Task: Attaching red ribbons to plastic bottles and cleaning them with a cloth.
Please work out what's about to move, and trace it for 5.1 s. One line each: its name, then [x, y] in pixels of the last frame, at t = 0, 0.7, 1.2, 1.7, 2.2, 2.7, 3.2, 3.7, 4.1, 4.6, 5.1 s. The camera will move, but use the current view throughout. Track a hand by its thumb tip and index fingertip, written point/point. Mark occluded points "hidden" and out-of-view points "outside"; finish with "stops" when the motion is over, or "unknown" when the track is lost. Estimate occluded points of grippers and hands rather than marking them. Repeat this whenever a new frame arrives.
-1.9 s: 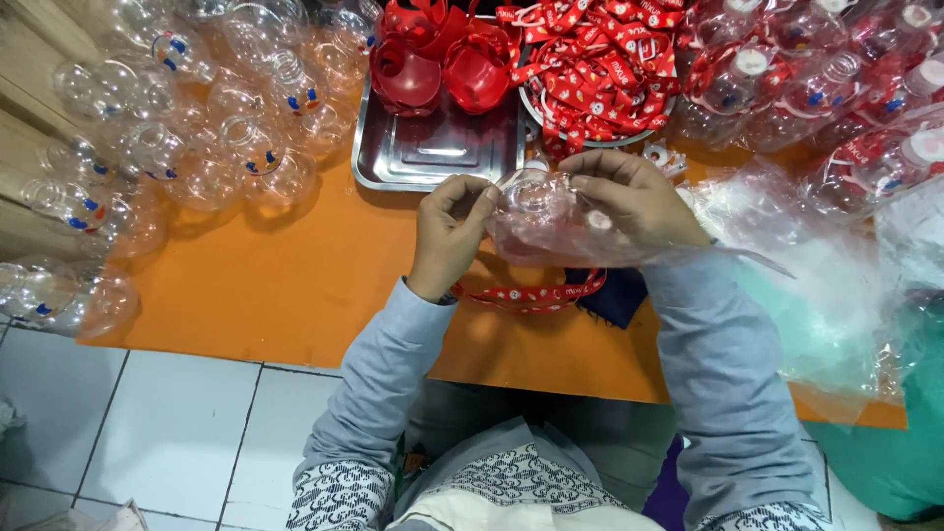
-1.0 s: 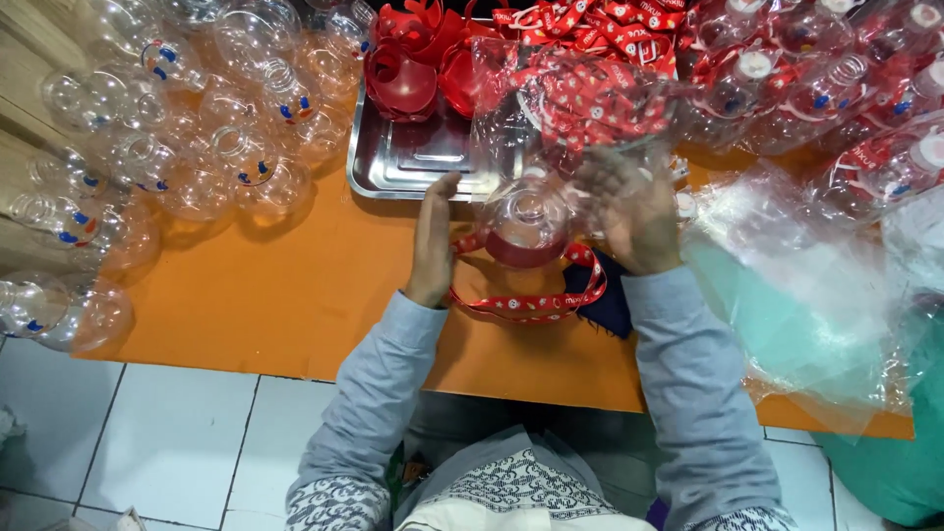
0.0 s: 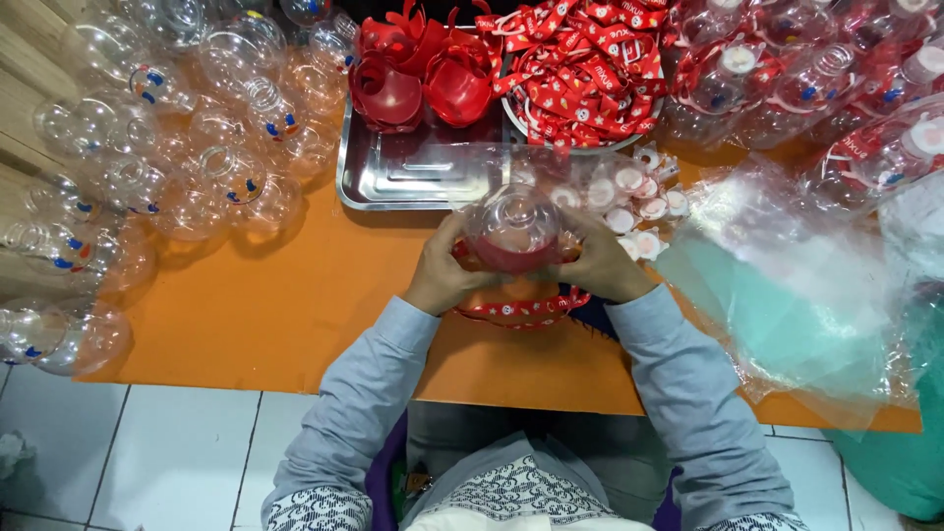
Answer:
clear bottle with red base and white cap: [516, 233] [514, 233] [514, 234] [514, 234] [514, 234] [514, 234] [514, 234] [513, 233] [515, 236] [523, 237] [506, 280]
clear plastic bag: [524, 192] [523, 206] [518, 216] [521, 209] [521, 207] [519, 210] [513, 214] [517, 222] [511, 228] [523, 248] [511, 261]
red printed ribbon: [519, 311] [519, 311] [519, 311] [519, 311] [519, 311] [514, 300] [512, 298] [514, 291] [514, 293] [528, 337] [512, 338]
left hand: [519, 279]/[493, 217] [519, 282]/[502, 231] [469, 259]/[473, 240] [465, 241]/[460, 250] [475, 251]/[471, 249] [463, 240]/[465, 232] [455, 238]/[459, 240] [459, 257]/[445, 261] [522, 282]/[516, 241] [518, 253]/[475, 212] [497, 239]/[489, 217]
right hand: [524, 274]/[524, 207] [514, 271]/[519, 216] [556, 247]/[548, 230] [564, 228]/[561, 241] [548, 225]/[545, 240] [568, 234]/[553, 244] [554, 235]/[547, 244] [556, 254]/[555, 242] [504, 276]/[512, 230] [535, 259]/[544, 220] [545, 238]/[537, 247]

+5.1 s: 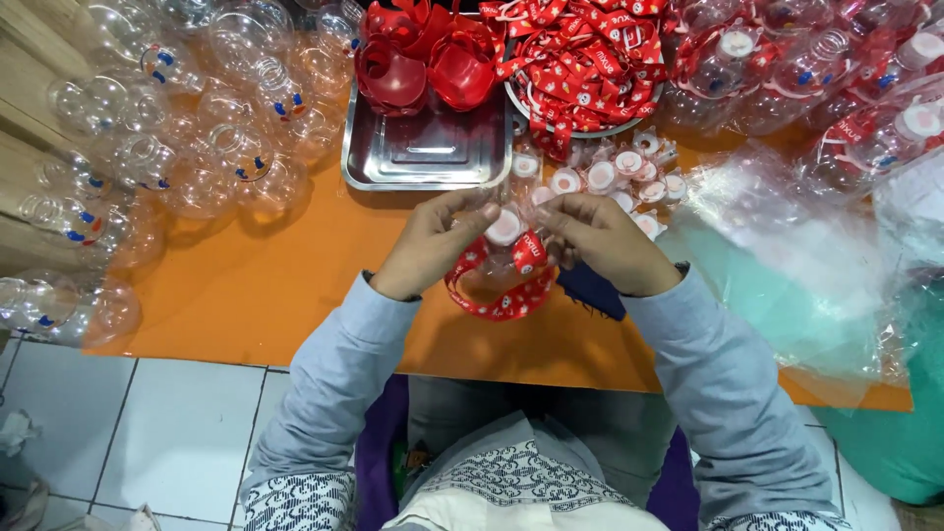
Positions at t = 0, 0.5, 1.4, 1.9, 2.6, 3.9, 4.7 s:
clear plastic bag: [509, 236] [500, 238] [495, 251] stops
red printed ribbon: [509, 302] [497, 288] [487, 280] [530, 168] [485, 156] [520, 124] [503, 173]
left hand: [495, 211]/[488, 193] [460, 209]/[460, 180] [471, 220]/[411, 123] [486, 221]/[489, 152] [465, 122]/[484, 74] [485, 122]/[541, 67] [520, 113]/[550, 60]
right hand: [543, 212]/[534, 222] [536, 225]/[548, 201] [492, 322]/[502, 250] [567, 189]/[568, 187] [541, 203]/[533, 185] [522, 154]/[539, 139] [503, 174]/[529, 204]

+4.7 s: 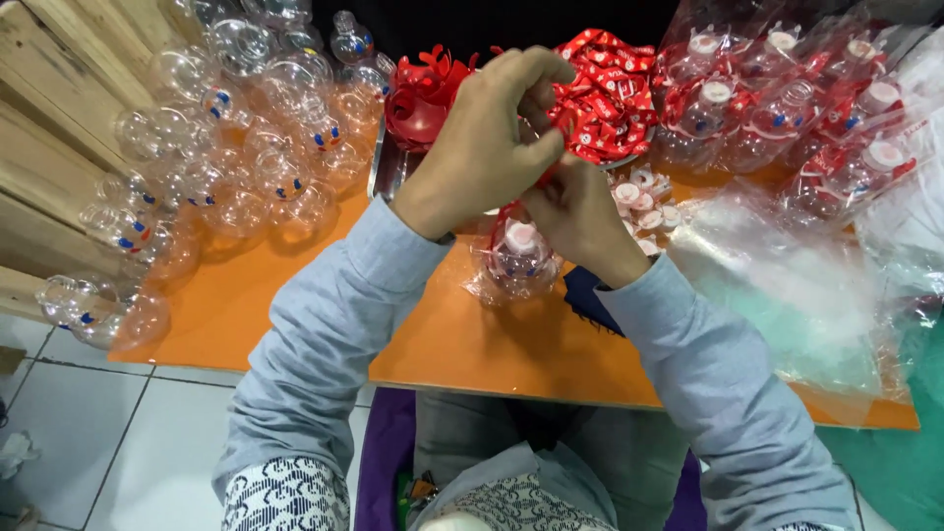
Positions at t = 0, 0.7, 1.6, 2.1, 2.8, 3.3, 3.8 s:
clear plastic bag: [513, 268] [513, 268] [513, 268] [536, 259] [526, 253] [524, 250] [518, 251]
red printed ribbon: [531, 180] [543, 157] [539, 199] [546, 195] [536, 197] [526, 210] [524, 217]
left hand: [545, 132]/[571, 90] [552, 129]/[570, 126] [525, 218]/[536, 171] [530, 235]/[533, 181] [513, 213]/[511, 211] [509, 208]/[508, 203] [500, 224]/[496, 216]
right hand: [526, 190]/[549, 213] [517, 194]/[534, 206] [542, 202]/[526, 186] [549, 198]/[538, 178] [541, 213]/[538, 192] [547, 210]/[544, 207] [537, 222]/[527, 218]

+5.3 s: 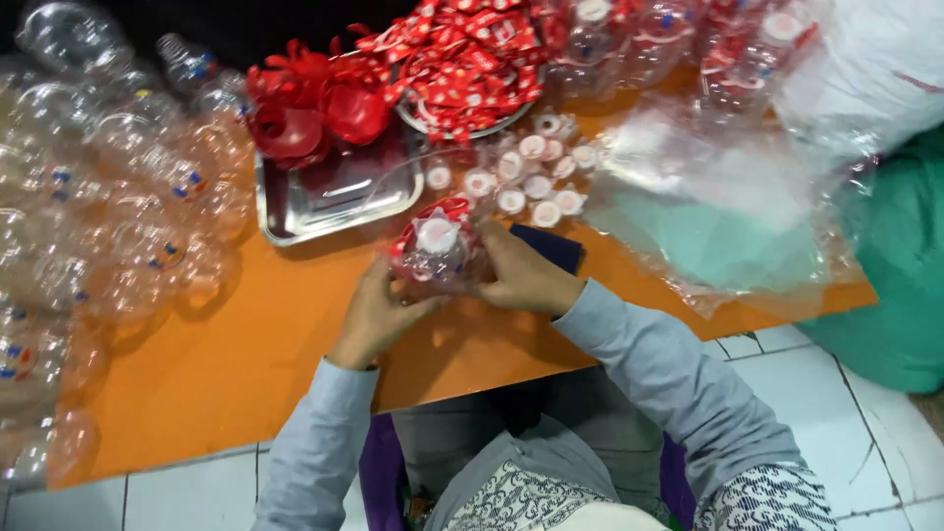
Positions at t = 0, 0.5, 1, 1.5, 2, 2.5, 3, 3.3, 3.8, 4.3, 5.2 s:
clear bottle with red base and white cap: [438, 254] [631, 84] [667, 71] [662, 80] [686, 84] stops
clear plastic bag: [438, 236] [635, 69] [672, 59] [664, 67] [690, 73] stops
red printed ribbon: [443, 211] [597, 68] [638, 68] [633, 60] [652, 68] stops
clear snowman-shaped bottle: [174, 263] [174, 263] [174, 263] [174, 263] [174, 263] [174, 263] [174, 263] [190, 274] [355, 282] [467, 253] [462, 234]
dark navy cloth: [549, 248] [549, 248] [549, 248] [549, 248] [549, 248] [549, 248] [549, 248] [549, 248] [549, 248] [550, 262] [457, 181]
left hand: [451, 297]/[422, 244] [627, 149]/[581, 61] [664, 133]/[633, 72] [633, 129]/[609, 67] [446, 207]/[436, 188] [191, 339]/[103, 324] [205, 334]/[106, 321] [223, 329]/[145, 307] [385, 307]/[304, 274] [499, 296]/[417, 234] [474, 243]/[459, 222]
right hand: [433, 291]/[442, 239] [632, 139]/[689, 60] [668, 118]/[718, 70] [653, 127]/[693, 87] [527, 188]/[537, 161] [273, 341]/[259, 317] [218, 311]/[175, 251] [239, 304]/[197, 249] [412, 306]/[383, 256] [535, 317]/[543, 269] [464, 231]/[453, 171]

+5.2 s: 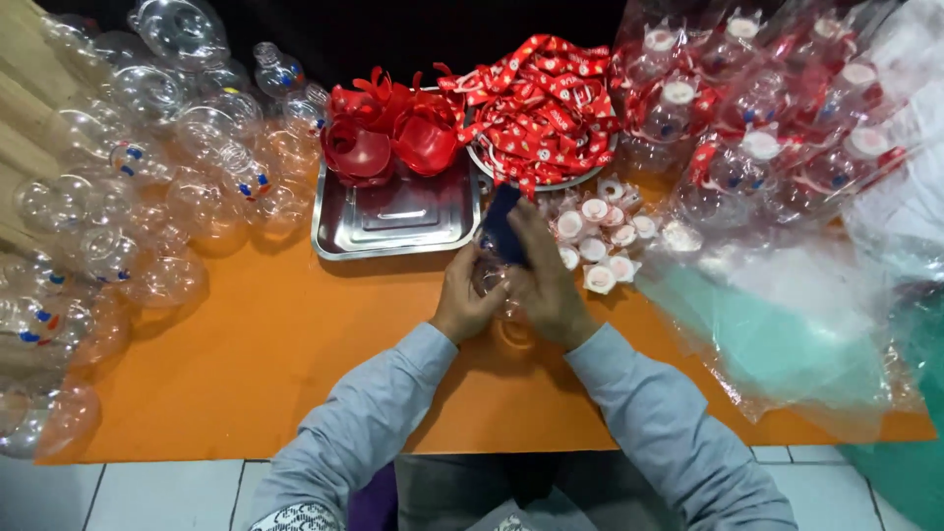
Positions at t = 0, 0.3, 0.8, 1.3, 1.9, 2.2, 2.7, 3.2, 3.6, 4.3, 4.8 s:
clear snowman-shaped bottle: [499, 273] [497, 267] [513, 282] [514, 290] [482, 249] [479, 252] [492, 248] [496, 241] [505, 238] [502, 244] [503, 247]
dark navy cloth: [503, 224] [500, 235] [525, 246] [518, 271] [516, 246] [503, 264] [495, 275] [502, 280] [509, 277] [501, 286] [522, 278]
left hand: [510, 283]/[498, 262] [515, 282]/[495, 262] [521, 312]/[525, 287] [527, 312]/[521, 293] [496, 272]/[490, 244] [492, 275]/[491, 248] [484, 271]/[481, 261] [483, 272]/[494, 252] [476, 248]/[497, 238] [476, 254]/[490, 242] [475, 248]/[489, 243]
right hand: [509, 273]/[509, 217] [487, 300]/[490, 238] [537, 234]/[519, 230] [508, 272]/[499, 261] [511, 285]/[516, 227] [505, 293]/[493, 259] [507, 296]/[500, 261] [480, 327]/[503, 264] [485, 303]/[515, 255] [486, 310]/[502, 272] [495, 300]/[526, 257]

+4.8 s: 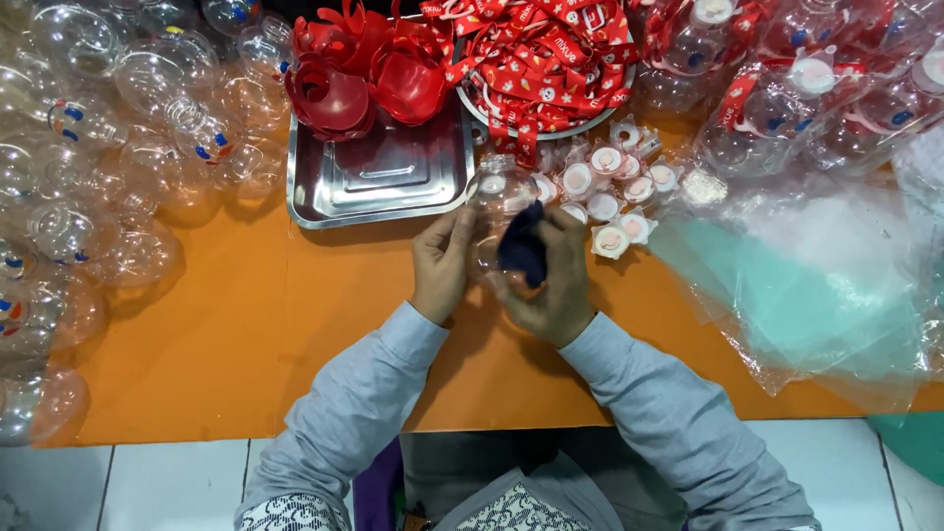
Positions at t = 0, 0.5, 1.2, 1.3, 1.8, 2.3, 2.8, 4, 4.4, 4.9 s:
clear snowman-shaped bottle: [497, 224] [492, 239] [504, 257] [514, 252] [509, 266] [528, 268] [505, 251] [476, 222] [436, 195] [462, 211]
dark navy cloth: [524, 245] [539, 244] [559, 221] [566, 205] [509, 249] [545, 213] [530, 219] [498, 240] [456, 270] [468, 255]
left hand: [469, 214]/[485, 207] [449, 222]/[491, 210] [479, 229]/[504, 227] [492, 229]/[510, 230] [506, 264]/[512, 249] [513, 280]/[489, 183] [487, 247]/[480, 184] [453, 232]/[466, 203] [421, 211]/[424, 195] [442, 222]/[448, 203]
right hand: [493, 274]/[527, 225] [538, 251]/[528, 219] [563, 211]/[545, 222] [577, 216]/[556, 232] [500, 265]/[497, 250] [583, 206]/[577, 212] [545, 245]/[539, 203] [512, 268]/[495, 232] [477, 292]/[446, 262] [482, 297]/[464, 243]

